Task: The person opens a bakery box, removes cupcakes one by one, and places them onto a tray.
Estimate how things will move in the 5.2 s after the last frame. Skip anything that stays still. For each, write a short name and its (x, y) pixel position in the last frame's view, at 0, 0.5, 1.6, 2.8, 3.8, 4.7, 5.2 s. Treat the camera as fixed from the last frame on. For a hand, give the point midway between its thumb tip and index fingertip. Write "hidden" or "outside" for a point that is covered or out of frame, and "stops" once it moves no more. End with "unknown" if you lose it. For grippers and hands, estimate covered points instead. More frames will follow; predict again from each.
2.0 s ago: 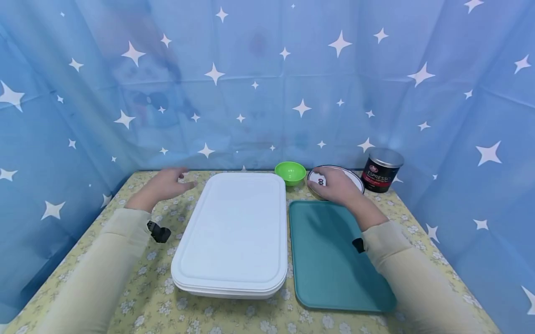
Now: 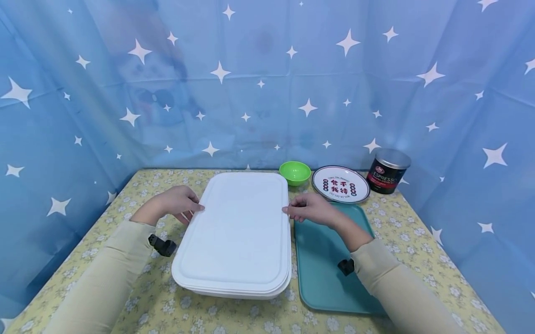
white box lid: (239, 225) (235, 215) (194, 201) (131, 204) (142, 224) stops
left hand: (209, 210) (203, 197) (159, 184) (94, 189) (121, 205) (151, 191) (191, 197)
right hand: (293, 213) (289, 203) (247, 189) (185, 196) (191, 189) (236, 178) (265, 190)

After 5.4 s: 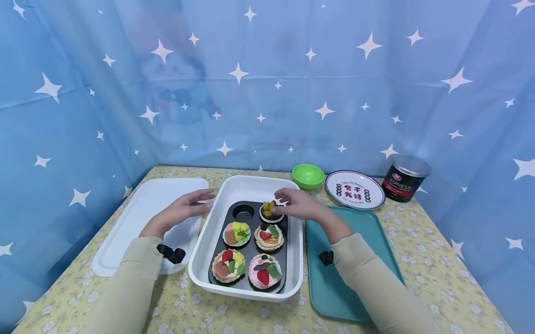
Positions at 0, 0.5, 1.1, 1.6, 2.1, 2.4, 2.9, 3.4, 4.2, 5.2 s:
chocolate cupcake with yellow fruit: (271, 212) (271, 212) (273, 211) (272, 210) (272, 204) (274, 203) (279, 197) (300, 197) (322, 200) (322, 206)
right hand: (280, 202) (276, 212) (277, 212) (276, 213) (275, 208) (276, 208) (282, 200) (302, 198) (325, 199) (324, 207)

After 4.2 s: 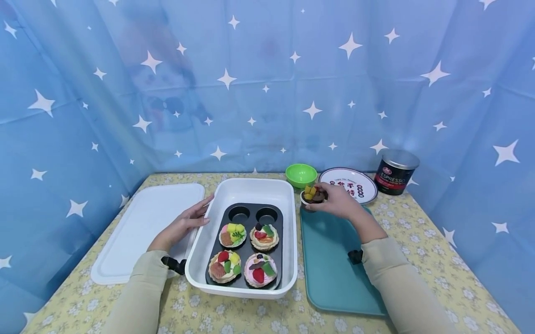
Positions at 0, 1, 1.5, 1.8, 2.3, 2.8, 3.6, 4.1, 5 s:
right hand: (317, 197) (316, 204) (317, 204) (317, 204) (316, 199) (313, 200) (295, 206) (270, 232) (270, 237)

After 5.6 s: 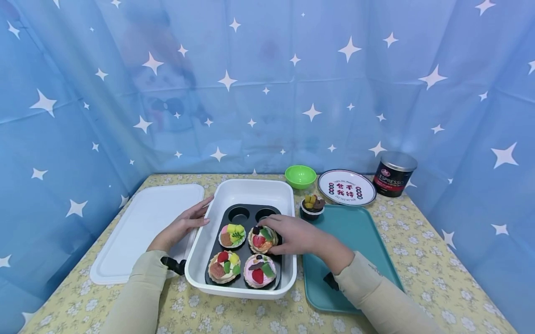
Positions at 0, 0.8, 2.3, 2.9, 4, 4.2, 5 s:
cream cupcake with berries and leaf: (262, 238) (262, 237) (278, 216) (304, 206) (343, 197) (343, 202) (340, 208)
right hand: (269, 238) (270, 236) (286, 217) (311, 207) (352, 197) (352, 200) (349, 206)

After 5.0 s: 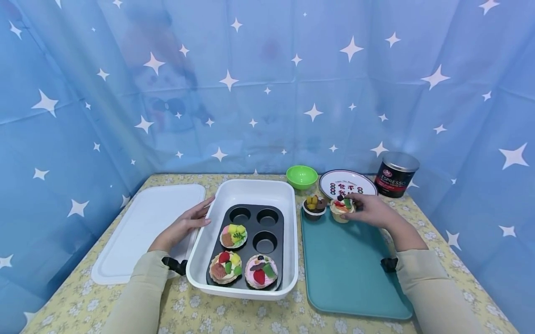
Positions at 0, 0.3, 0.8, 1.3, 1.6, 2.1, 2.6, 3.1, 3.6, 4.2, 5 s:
right hand: (350, 207) (350, 207) (351, 207) (351, 206) (350, 204) (345, 200) (314, 203) (253, 230) (239, 237) stops

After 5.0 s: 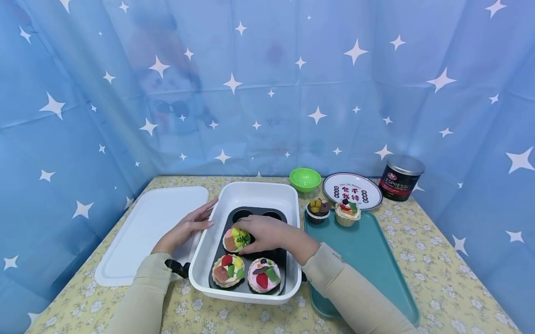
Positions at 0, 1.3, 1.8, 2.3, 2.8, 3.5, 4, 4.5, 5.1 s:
cupcake with yellow fruit and green sprig: (237, 239) (236, 234) (239, 230) (250, 224) (269, 219) (292, 215) (314, 215) (321, 227) (322, 231)
right hand: (240, 242) (240, 236) (244, 233) (256, 227) (275, 222) (298, 218) (318, 217) (328, 227) (328, 232)

